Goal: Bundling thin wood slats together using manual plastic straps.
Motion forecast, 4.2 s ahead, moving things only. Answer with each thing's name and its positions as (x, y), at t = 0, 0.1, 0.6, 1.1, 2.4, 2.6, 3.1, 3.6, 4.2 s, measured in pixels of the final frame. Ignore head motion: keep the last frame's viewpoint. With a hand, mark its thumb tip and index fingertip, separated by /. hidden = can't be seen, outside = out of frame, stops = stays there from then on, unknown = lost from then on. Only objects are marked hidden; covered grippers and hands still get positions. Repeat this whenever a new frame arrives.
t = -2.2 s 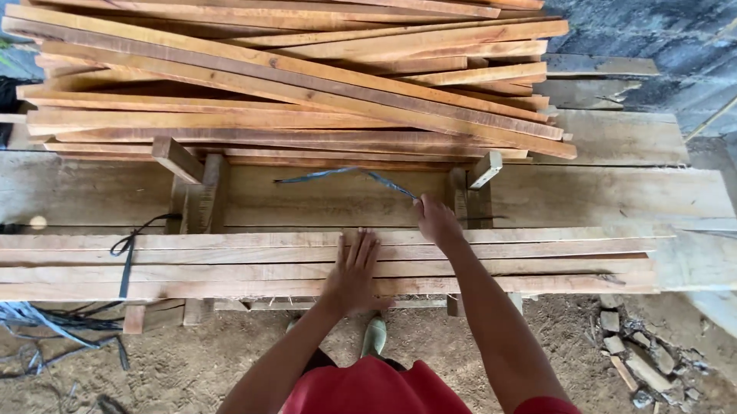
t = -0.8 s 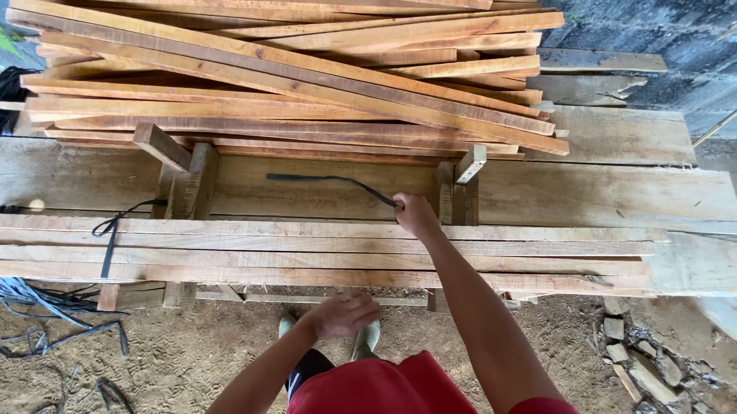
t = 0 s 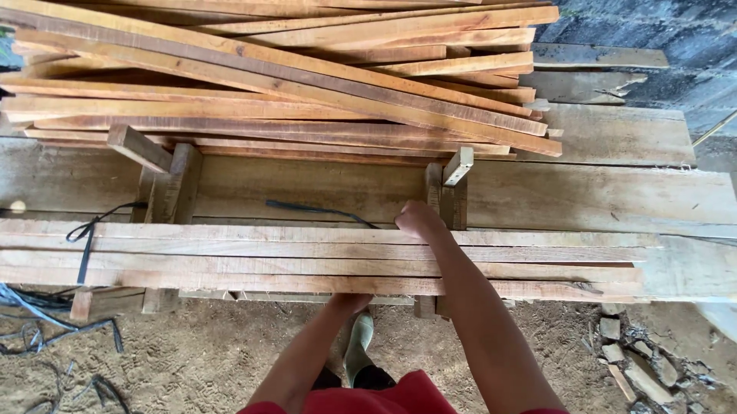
black plastic strap: (351, 216) (346, 218) (346, 213) (397, 299) (401, 252) (402, 236) (399, 239) (398, 235) (395, 252)
left hand: (376, 290)/(378, 276) (379, 288)/(383, 275) (387, 296)/(399, 283) (393, 323)/(402, 314) (400, 233)/(408, 221) (399, 221)/(405, 210) (403, 217)/(402, 220) (411, 217)/(405, 222) (409, 227)/(399, 224)
right hand: (403, 224)/(407, 233) (402, 227)/(407, 237) (401, 221)/(400, 224) (411, 222)/(413, 218) (416, 221)/(411, 226) (413, 199)/(422, 219) (419, 206)/(410, 198) (417, 210)/(414, 202) (407, 217)/(404, 220)

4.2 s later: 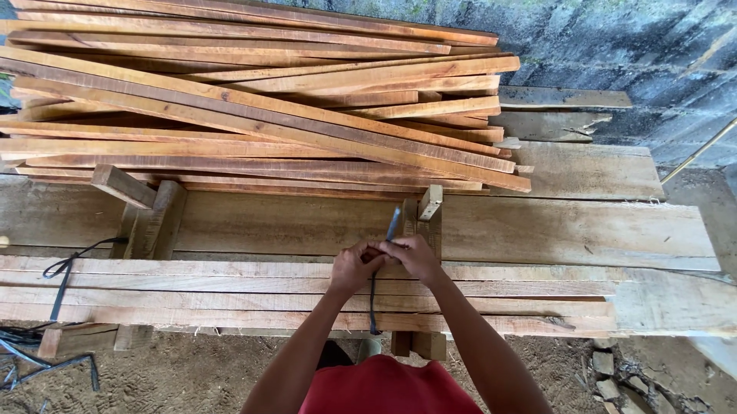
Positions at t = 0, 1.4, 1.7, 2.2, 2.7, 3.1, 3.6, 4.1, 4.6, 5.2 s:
black plastic strap: (373, 282) (386, 278) (384, 278) (382, 276) (386, 278) (386, 283) (385, 288) stops
left hand: (386, 257)/(378, 253) (382, 261)/(385, 264) (377, 235)/(385, 238) (371, 243)/(367, 253) (359, 236)/(370, 245) (377, 247)/(387, 268) (377, 270)/(385, 289) (386, 272)/(387, 295) (362, 266)/(363, 281) (360, 263)/(364, 278)
right hand: (384, 247)/(382, 250) (403, 246)/(389, 239) (403, 249)/(387, 239) (404, 252)/(400, 244) (401, 227)/(403, 232) (394, 213)/(392, 218) (383, 214)/(382, 230) (368, 219)/(375, 233) (365, 231)/(370, 243) (370, 219)/(371, 233)

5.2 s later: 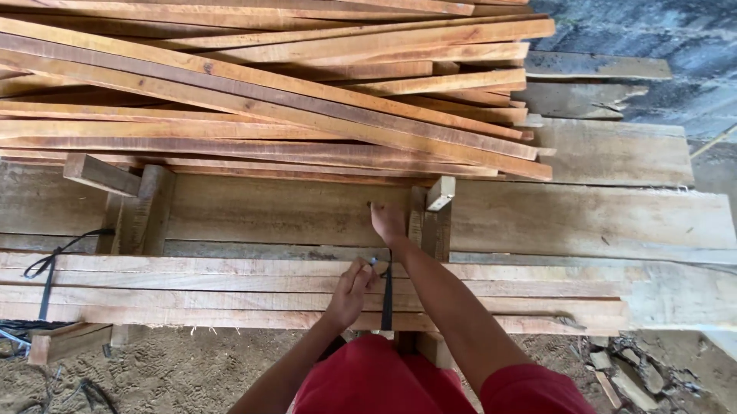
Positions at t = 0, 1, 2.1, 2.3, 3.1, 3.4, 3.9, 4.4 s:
left hand: (366, 265)/(371, 281) (385, 273)/(396, 286) (381, 281)/(391, 289) (381, 281)/(394, 289) (378, 272)/(387, 290) (384, 264)/(386, 284) (372, 237)/(380, 250) (375, 241)/(379, 257)
right hand: (375, 208)/(376, 222) (408, 211)/(409, 222) (379, 214)/(382, 233) (373, 213)/(378, 234) (379, 213)/(379, 229) (413, 216)/(407, 227) (403, 287)/(398, 295) (395, 284)/(387, 275)

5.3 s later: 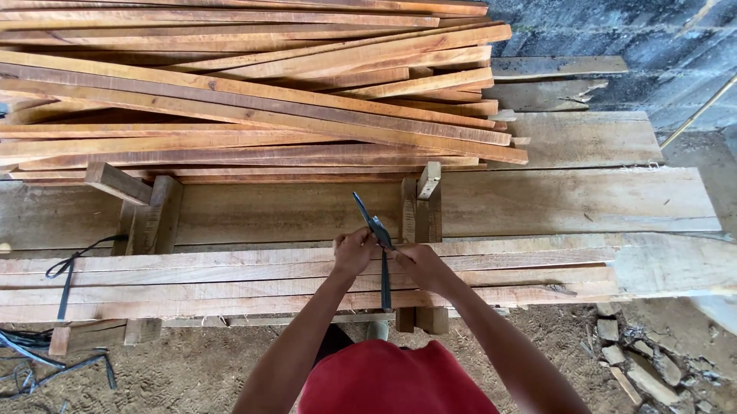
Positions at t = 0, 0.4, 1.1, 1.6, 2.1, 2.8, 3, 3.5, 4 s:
left hand: (373, 234)/(376, 244) (385, 243)/(382, 237) (388, 243)/(378, 245) (387, 243)/(378, 245) (386, 243)/(379, 247) (379, 251)/(371, 247) stops
right hand: (398, 256)/(395, 267) (401, 238)/(396, 258) (366, 208)/(369, 227) (391, 246)/(382, 232) (385, 246)/(381, 237) (385, 247)/(384, 244) (384, 243)/(384, 241) (386, 244)/(390, 247) (384, 244)/(392, 243)

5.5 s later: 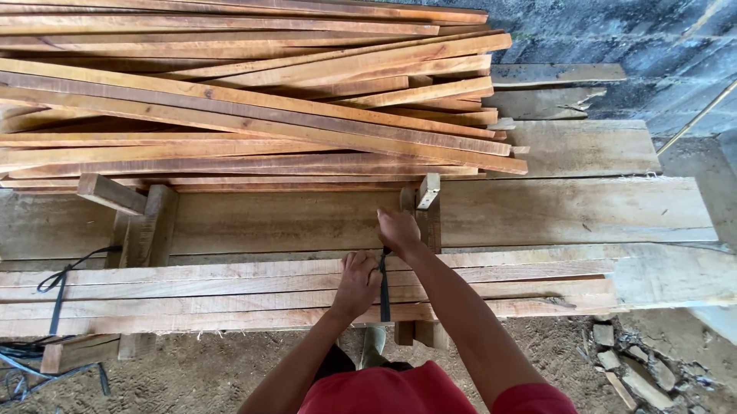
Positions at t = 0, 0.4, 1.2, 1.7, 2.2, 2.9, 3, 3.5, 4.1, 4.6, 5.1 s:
bundle of pale wood slats: (282, 294) (282, 294) (282, 294) (282, 294) (267, 288) (254, 294) (249, 295) (251, 294) (260, 281) (253, 239) (254, 242)
black plastic strap: (385, 282) (382, 287) (380, 278) (367, 286) (367, 286) (367, 286) (367, 286) (367, 286) (369, 265) hidden hidden
left hand: (378, 265)/(374, 277) (384, 261)/(375, 273) (386, 261)/(374, 276) (331, 249)/(329, 247) (252, 264)/(250, 262) (174, 311)/(184, 289) (168, 306)/(183, 288) (160, 315)/(187, 289) (176, 311)/(204, 266) (164, 262)/(181, 218) (189, 262)/(167, 227)
right hand: (387, 222)/(380, 213) (387, 222)/(385, 213) (376, 228)/(377, 226) (359, 220)/(362, 220) (328, 266)/(332, 253) (370, 317)/(346, 279) (372, 318)/(346, 279) (373, 317)/(350, 278) (383, 309)/(361, 260) (355, 261)/(366, 221) (338, 253)/(364, 220)

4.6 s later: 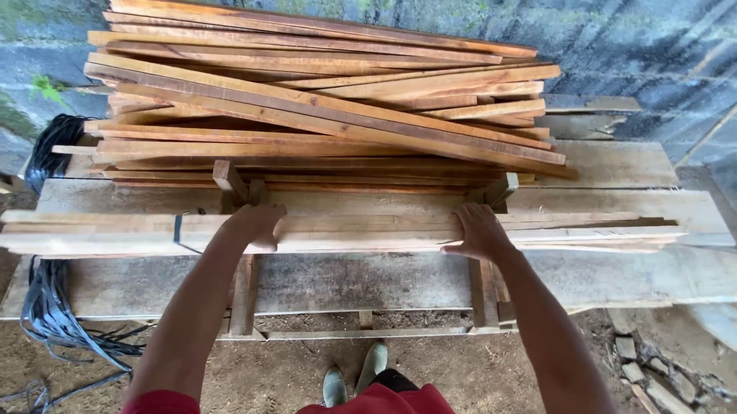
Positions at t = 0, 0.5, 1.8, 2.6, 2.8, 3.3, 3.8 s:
bundle of pale wood slats: (351, 232) (356, 233) (343, 216) (349, 213) (350, 213) (347, 211) (347, 226)
black plastic strap: hidden hidden (469, 195) (453, 230) (452, 227) (453, 231) hidden
left hand: (270, 252)/(281, 214) (297, 250)/(284, 218) (308, 228)/(305, 195) (306, 229)/(308, 184) (310, 229)/(309, 183) (307, 223)/(297, 194) (307, 242)/(293, 212)
right hand: (446, 251)/(456, 216) (433, 243)/(455, 214) (409, 229)/(417, 193) (434, 226)/(444, 190) (433, 224)/(445, 175) (432, 225)/(447, 196) (436, 241)/(451, 211)

